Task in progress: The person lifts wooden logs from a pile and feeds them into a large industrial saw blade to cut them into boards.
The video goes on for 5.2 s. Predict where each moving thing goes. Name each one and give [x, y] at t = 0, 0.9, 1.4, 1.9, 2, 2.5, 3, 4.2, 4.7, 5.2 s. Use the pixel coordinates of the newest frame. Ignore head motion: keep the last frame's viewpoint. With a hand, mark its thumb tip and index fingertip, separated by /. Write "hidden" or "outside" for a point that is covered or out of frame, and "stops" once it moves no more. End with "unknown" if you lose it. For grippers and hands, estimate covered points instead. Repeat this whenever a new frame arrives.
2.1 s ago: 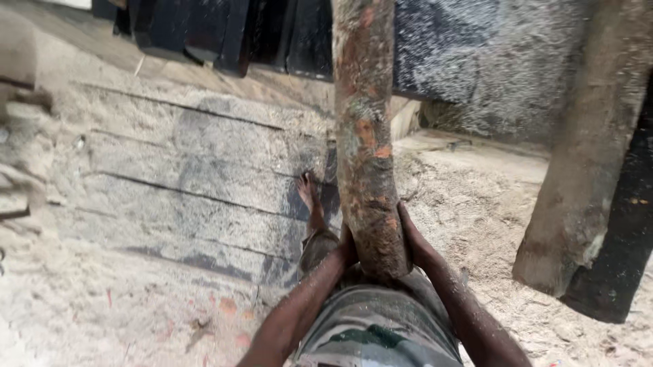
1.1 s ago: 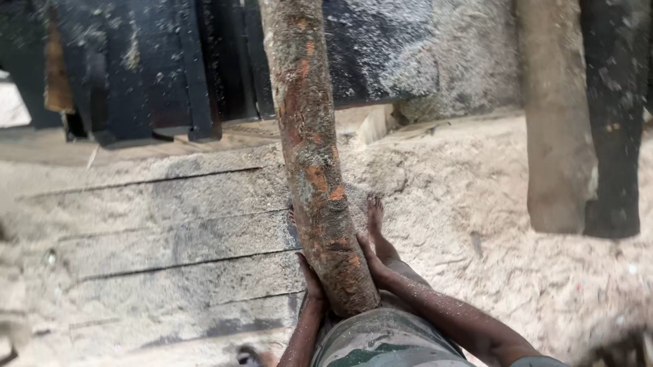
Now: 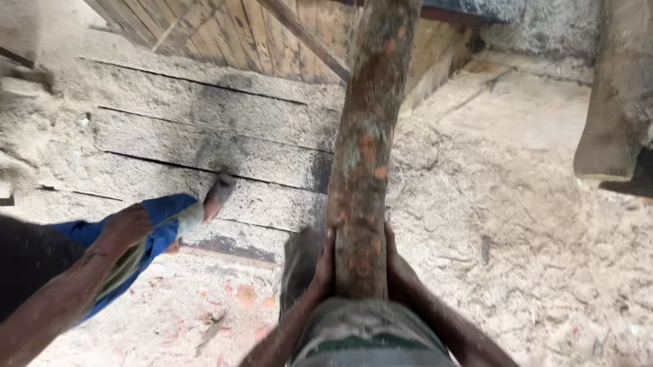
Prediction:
log with orange-patched bark: [367, 151] [338, 252] [343, 185] [346, 153] [344, 152] [348, 124] [355, 92] outside outside outside
left hand: [328, 235]/[340, 227] [309, 330]/[316, 310] [311, 264]/[318, 255] [314, 238]/[319, 232] [313, 237]/[318, 230] [317, 212]/[320, 206] [321, 178]/[325, 176] [334, 67]/[334, 79] [334, 60]/[340, 69] [341, 20]/[342, 39]
right hand: [389, 222]/[360, 224] [359, 341]/[330, 329] [365, 257]/[341, 263] [370, 226]/[339, 240] [370, 226]/[342, 240] [373, 195]/[344, 209] [379, 158]/[351, 176] [398, 40]/[374, 70] [400, 17]/[365, 45] outside/[373, 20]

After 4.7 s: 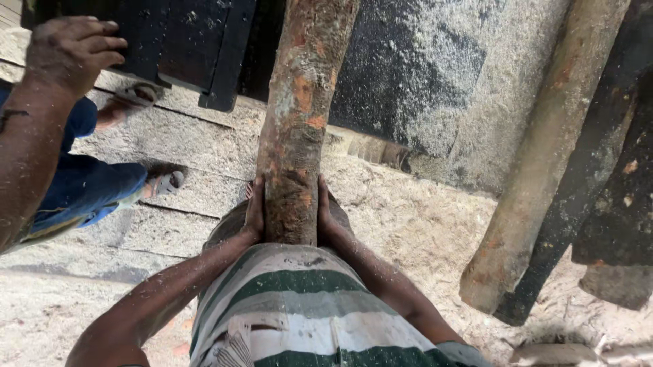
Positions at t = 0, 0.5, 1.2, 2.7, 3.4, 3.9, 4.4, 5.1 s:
log with orange-patched bark: [299, 117] [308, 95] [321, 61] outside outside outside [467, 155] [467, 155]
left hand: [255, 186]/[265, 178] [264, 154]/[269, 150] [309, 109]/[311, 117] [325, 58]/[340, 78] [348, 1]/[344, 24] [321, 118]/[319, 130] [246, 259]/[252, 264] [240, 198]/[235, 197]
right hand: [326, 180]/[289, 184] [334, 149]/[300, 158] [340, 101]/[339, 114] [349, 41]/[366, 53] outside outside outside [435, 28]/[452, 8]

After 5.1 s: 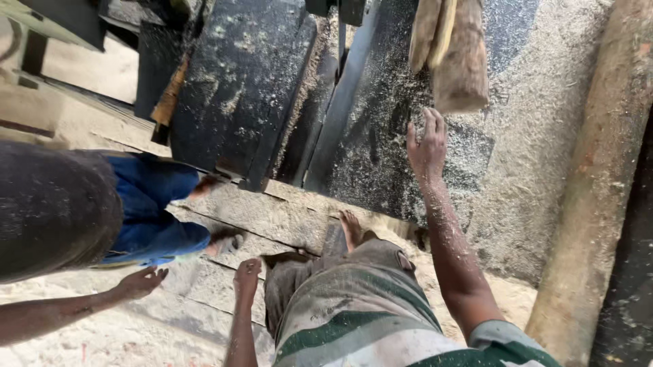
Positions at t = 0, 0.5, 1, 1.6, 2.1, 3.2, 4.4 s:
narrow bark-covered wood slab: [424, 35] [407, 126] [375, 209] [310, 261] [268, 340] [292, 231] [343, 84]
left hand: [260, 255]/[258, 254] [257, 293]/[253, 291] [239, 295]/[233, 296] [273, 322]/[273, 308] outside [276, 341]/[265, 304] [334, 134]/[315, 111]
right hand: [413, 122]/[426, 107] [400, 174]/[428, 157] [355, 268]/[391, 258] [282, 328]/[315, 314] outside [282, 295]/[305, 276] [348, 140]/[352, 120]

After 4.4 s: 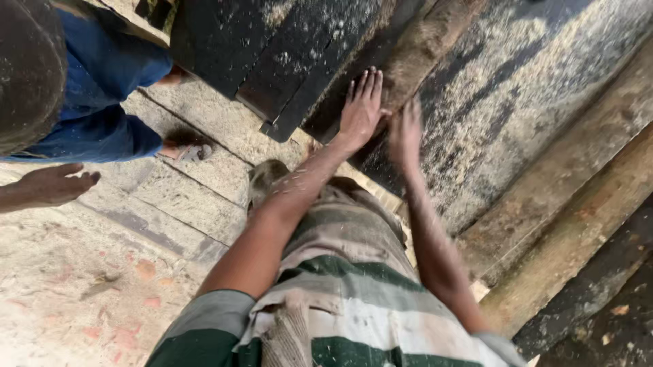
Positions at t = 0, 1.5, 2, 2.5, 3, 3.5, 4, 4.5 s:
log with orange-patched bark: [561, 173] [561, 173] [561, 173] [561, 173] [561, 173] [561, 173] [561, 173] [480, 250]
narrow bark-covered wood slab: [428, 51] [364, 168] [252, 253] [282, 198] [337, 124] [370, 72] [377, 53] hidden
left hand: [386, 103]/[377, 67] [282, 252]/[283, 239] [158, 356]/[161, 332] [212, 286]/[213, 282] [260, 221]/[255, 215] [309, 142]/[303, 143] [300, 164]/[299, 165] [452, 324]/[430, 275]
right hand: [397, 115]/[411, 94] [329, 172]/[371, 176] [244, 252]/[277, 244] [298, 163]/[334, 163] [352, 113]/[385, 96] [484, 215]/[523, 195] [495, 330]/[493, 316] [466, 280]/[442, 261]

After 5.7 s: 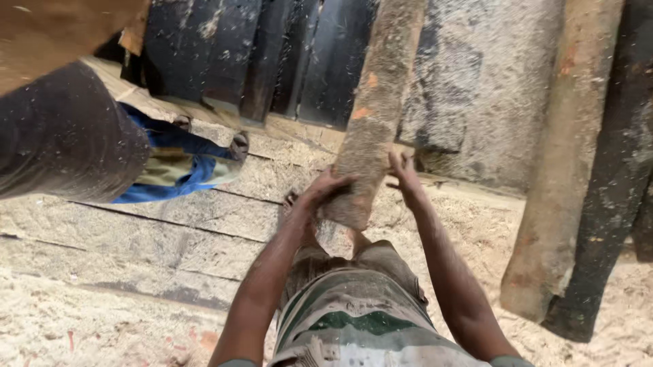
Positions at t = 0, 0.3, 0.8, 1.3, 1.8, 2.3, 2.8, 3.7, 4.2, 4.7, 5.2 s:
log with orange-patched bark: [380, 112] [384, 124] [324, 180] [293, 293] [281, 317] [290, 272] [286, 249] [309, 176] [317, 129] [320, 94] [326, 48]
left hand: [355, 177]/[347, 169] [354, 179]/[358, 170] [275, 262]/[285, 247] outside outside outside/[247, 345] [249, 346]/[237, 299] [272, 261]/[265, 235] [281, 197]/[267, 171] [292, 151]/[279, 140] [301, 105]/[289, 90]
right hand: [392, 157]/[401, 156] [386, 142]/[395, 138] [313, 220]/[330, 207] [289, 315]/[307, 292] [269, 357]/[305, 325] [282, 304]/[316, 281] [281, 268]/[314, 248] [307, 186]/[341, 178] [322, 133]/[353, 131] [326, 107]/[343, 96] [342, 53]/[356, 47]

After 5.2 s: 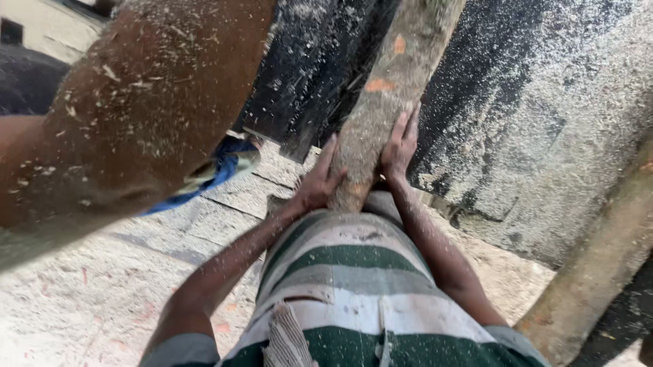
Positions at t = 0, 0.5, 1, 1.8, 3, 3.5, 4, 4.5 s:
log with orange-patched bark: [388, 100] [401, 74] [414, 50] [413, 25] hidden hidden [412, 147] [346, 270]
left hand: [347, 169]/[335, 136] [342, 94]/[356, 87] [367, 11]/[374, 20] [283, 169]/[281, 165] [304, 145]/[254, 141] [246, 270]/[225, 272] [281, 208]/[274, 206] [317, 323]/[321, 298]
right hand: [406, 115]/[421, 102] [434, 50]/[449, 41] [429, 60]/[443, 50] [443, 11]/[458, 3] [341, 71]/[344, 59] [346, 221]/[350, 204] [370, 268]/[371, 257] [351, 345]/[349, 333]

